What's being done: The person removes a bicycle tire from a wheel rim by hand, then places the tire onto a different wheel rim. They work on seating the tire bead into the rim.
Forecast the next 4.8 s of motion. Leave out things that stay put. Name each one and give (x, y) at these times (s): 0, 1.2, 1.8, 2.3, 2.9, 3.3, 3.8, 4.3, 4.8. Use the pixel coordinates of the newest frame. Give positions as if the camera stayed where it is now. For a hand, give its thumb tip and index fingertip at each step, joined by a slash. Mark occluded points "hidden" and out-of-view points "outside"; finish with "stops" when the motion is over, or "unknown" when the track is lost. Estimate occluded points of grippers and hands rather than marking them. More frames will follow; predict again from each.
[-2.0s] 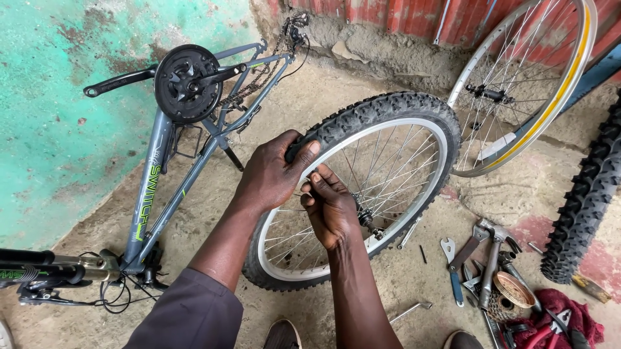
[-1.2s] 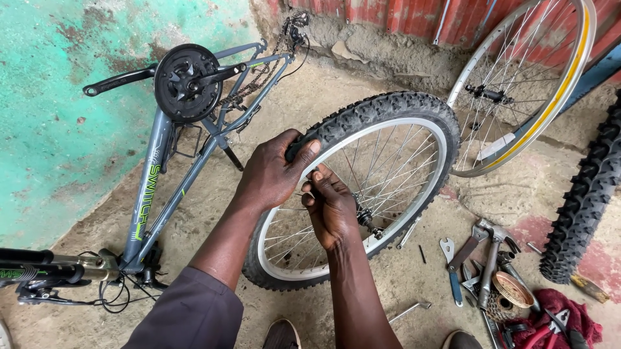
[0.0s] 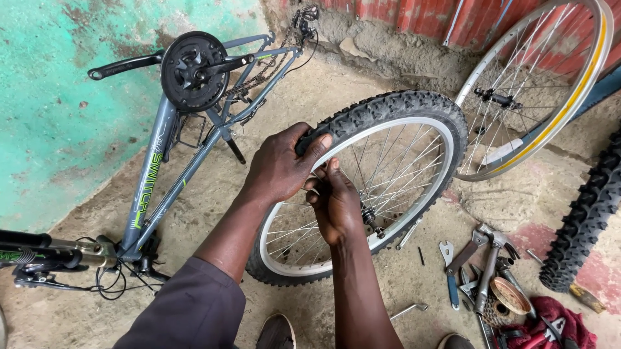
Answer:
bicycle wheel with black knobby tire: (361, 192) (346, 191) (352, 193) (351, 195) (354, 194) stops
left hand: (325, 140)/(315, 150) (310, 134)/(300, 146) (311, 139)/(302, 152) (316, 139)/(306, 151) (316, 136)/(307, 152) stops
right hand: (334, 160)/(320, 169) (445, 182)/(432, 184) (325, 175)/(316, 169) (329, 158)/(314, 170) (319, 165)/(312, 166) (330, 158)/(316, 171) (320, 163)/(313, 167) (321, 162)/(311, 170) (337, 157)/(316, 168)

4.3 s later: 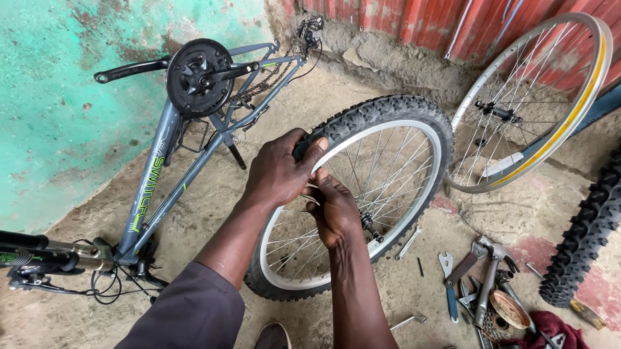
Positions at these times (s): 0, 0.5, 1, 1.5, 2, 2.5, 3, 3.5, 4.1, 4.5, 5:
bicycle wheel with black knobby tire: (355, 199) (355, 199) (340, 217) (340, 238) (343, 244) (350, 250) (372, 241) (365, 227) (332, 226) (263, 104) (321, 60)
bare spoked rim with yellow tape: (526, 105) (526, 105) (526, 105) (526, 105) (526, 105) (526, 105) (526, 105) (501, 109) (451, 251) (380, 326) (338, 312)
left hand: (325, 146)/(311, 161) (322, 145)/(308, 158) (332, 155)/(318, 155) (344, 182)/(325, 180) (349, 192)/(330, 193) (346, 194)/(332, 211) (397, 227)/(353, 179) (362, 210)/(353, 208) (331, 180)/(326, 182) (271, 144)/(260, 127) (340, 127)/(313, 91)
right hand: (321, 169)/(311, 176) (337, 165)/(316, 174) (325, 171)/(314, 174) (337, 197)/(331, 195) (349, 217)/(341, 215) (357, 208)/(345, 210) (485, 145)/(472, 152) (475, 144)/(492, 145) (492, 195)/(493, 210) (376, 300)/(386, 289) (285, 340)/(302, 329)

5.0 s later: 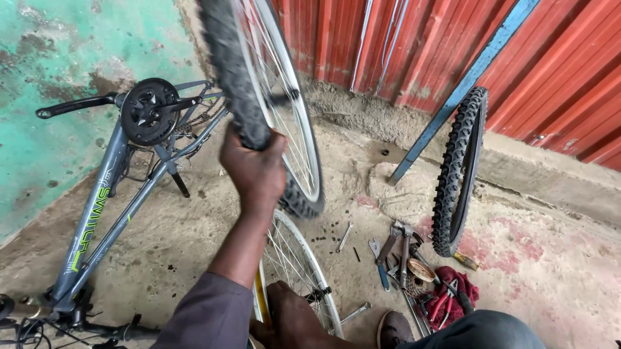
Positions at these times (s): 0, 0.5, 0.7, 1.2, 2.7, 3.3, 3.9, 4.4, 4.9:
bicycle wheel with black knobby tire: (267, 97) (317, 202) (320, 201) (325, 190) (388, 137) stops
bare spoked rim with yellow tape: (296, 286) (307, 292) (309, 295) (304, 285) (279, 226) (238, 225) (223, 236) (237, 251) (239, 253)
loose black knobby tire: (460, 172) (460, 172) (460, 172) (460, 172) (459, 172) outside (370, 137) (304, 233) (300, 208)
left hand: (281, 139)/(262, 116) (311, 170)/(312, 173) (326, 174)/(311, 189) (291, 188)/(281, 201) (281, 192)/(273, 196) (221, 175)/(236, 182) (209, 182)/(223, 187) (219, 203)/(227, 207) (231, 204)/(238, 207)
right hand: (256, 324)/(268, 311) (274, 307)/(288, 294) (300, 247)/(327, 267) (322, 194)/(338, 187) (442, 185)/(450, 196) outside (436, 137)/(430, 166) (344, 171)/(339, 184) (380, 169)/(354, 179)

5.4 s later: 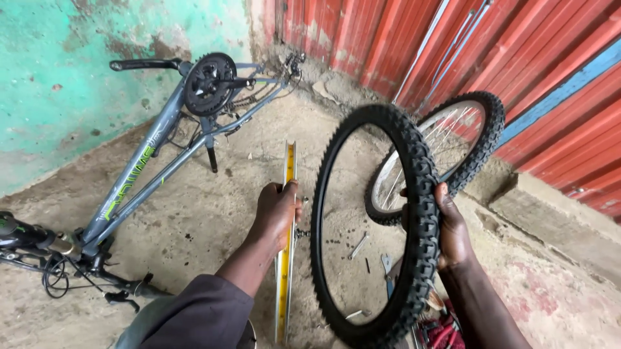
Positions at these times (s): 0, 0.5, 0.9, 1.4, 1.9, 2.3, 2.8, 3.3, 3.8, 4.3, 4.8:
bare spoked rim with yellow tape: (288, 238) (288, 234) (293, 254) (315, 256) (315, 257) (312, 262) (310, 271) (301, 278) (306, 240) stops
loose black knobby tire: (374, 225) (356, 213) (336, 229) (346, 231) (347, 231) (349, 230) (344, 236) (339, 239) stops
left hand: (294, 182)/(293, 193) (301, 172)/(300, 196) (337, 204)/(316, 213) (345, 203)/(323, 214) (349, 204)/(324, 212) (350, 203)/(325, 211) (348, 209)/(322, 215) (339, 225)/(314, 227) (336, 231)/(315, 231) (350, 237)/(323, 234) (343, 228)/(320, 229)
right hand: (444, 192)/(411, 195) (381, 220)/(368, 215) (344, 237)/(338, 233) (332, 246)/(329, 246) (334, 247)/(342, 241) (343, 242)/(346, 241) (337, 232)/(333, 253) (326, 255)/(323, 252) (341, 240)/(338, 269) (338, 259)/(337, 258) (341, 248)/(336, 256)

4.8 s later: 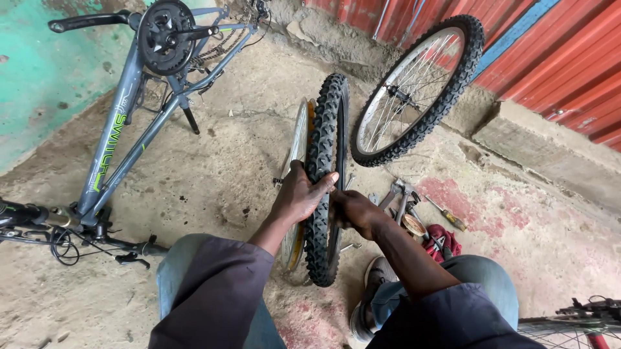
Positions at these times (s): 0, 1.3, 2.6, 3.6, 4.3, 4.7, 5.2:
bare spoked rim with yellow tape: (296, 184) (293, 190) (296, 183) (297, 176) (299, 196) (319, 161) (315, 154)
loose black knobby tire: (327, 179) (322, 184) (324, 179) (328, 169) (324, 174) (319, 178) (315, 174)
left hand: (330, 172)/(308, 175) (324, 173)/(309, 178) (330, 169)/(309, 160) (293, 135)/(309, 145) (325, 155)/(311, 166) (330, 158)/(321, 158) (326, 153)/(315, 154)
right hand: (331, 192)/(328, 200) (331, 183)/(326, 211) (324, 192)/(320, 197) (304, 176)/(324, 162) (349, 210)/(346, 209) (327, 222)/(326, 225) (325, 213)/(324, 211)

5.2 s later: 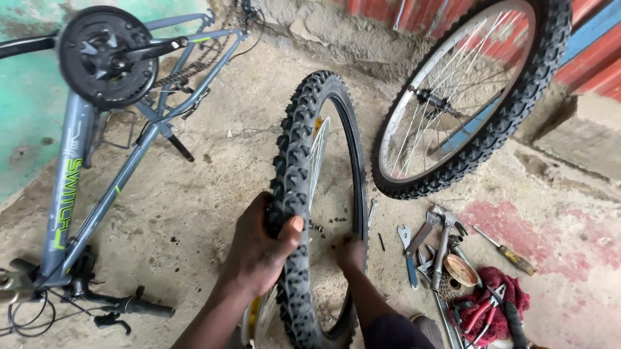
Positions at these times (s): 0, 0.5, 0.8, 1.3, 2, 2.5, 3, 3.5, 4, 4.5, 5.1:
bare spoked rim with yellow tape: (291, 228) (271, 256) (270, 266) (263, 262) (325, 291) (306, 309) (280, 247) (281, 247) (297, 242) (309, 235) (316, 233)
loose black knobby tire: (318, 213) (308, 251) (343, 244) (369, 238) (359, 226) (332, 253) (355, 223) (331, 239) (326, 244) (344, 227) (340, 223)
left hand: (304, 230)/(295, 221) (282, 193)/(285, 203) (269, 217)/(281, 222) (248, 222)/(244, 204) (336, 259)/(323, 237) (276, 215)/(297, 222) (275, 217)/(296, 217) (266, 218)/(299, 213) (299, 219)/(318, 210) (331, 202)/(356, 204) (343, 211)/(365, 201)
right hand: (342, 243)/(341, 240) (286, 268)/(311, 231) (339, 228)/(354, 214) (372, 218)/(402, 199) (358, 223)/(375, 202) (329, 278)/(339, 241) (349, 219)/(374, 201) (332, 215)/(363, 215) (325, 229)/(361, 218) (364, 201)/(400, 185) (356, 200)/(389, 188)

